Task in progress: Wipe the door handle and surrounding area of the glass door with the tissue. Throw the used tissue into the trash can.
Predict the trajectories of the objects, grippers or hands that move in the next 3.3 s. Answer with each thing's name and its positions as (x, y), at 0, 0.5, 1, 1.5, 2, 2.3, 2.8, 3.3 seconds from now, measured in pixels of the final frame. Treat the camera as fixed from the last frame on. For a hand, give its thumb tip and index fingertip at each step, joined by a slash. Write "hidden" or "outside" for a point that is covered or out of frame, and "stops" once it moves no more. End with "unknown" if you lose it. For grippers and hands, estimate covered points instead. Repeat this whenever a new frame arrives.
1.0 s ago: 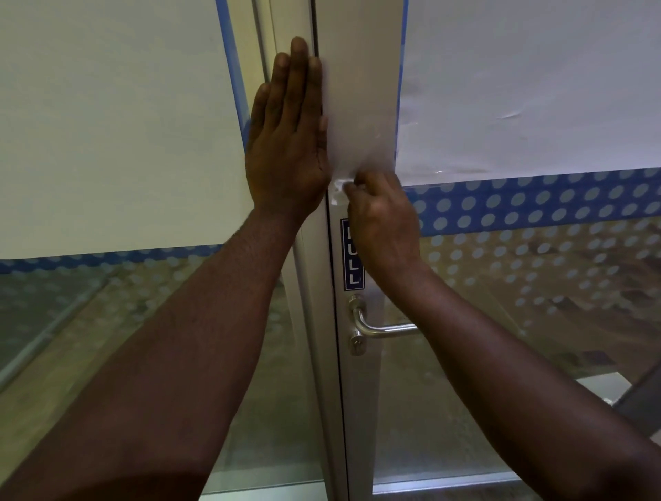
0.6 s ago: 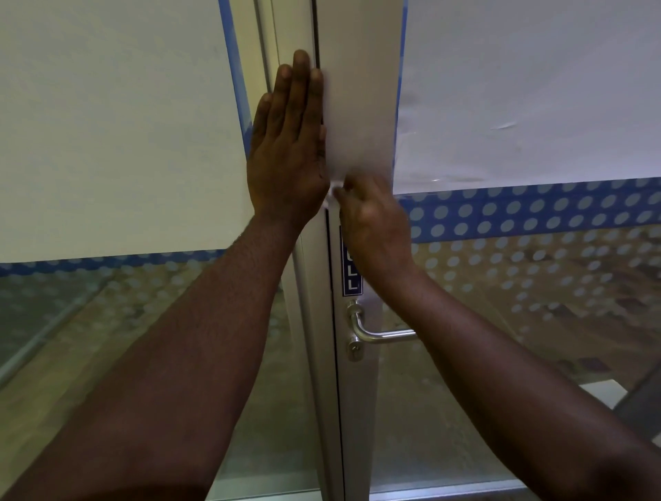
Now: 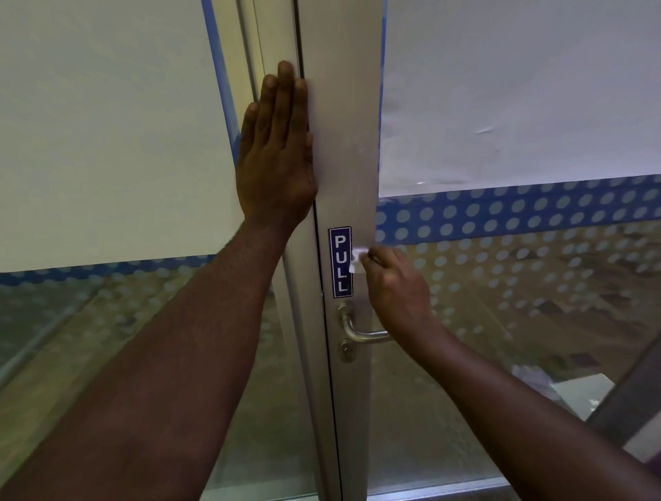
white tissue: (358, 260) (360, 310) (383, 382) (414, 467) outside outside outside outside
left hand: (301, 128)/(288, 82) (307, 163)/(294, 114) (380, 387)/(382, 369) (400, 466)/(394, 457) outside outside outside outside
right hand: (365, 263)/(363, 256) (370, 317)/(368, 297) (382, 385)/(394, 372) (424, 474)/(431, 472) outside outside outside outside

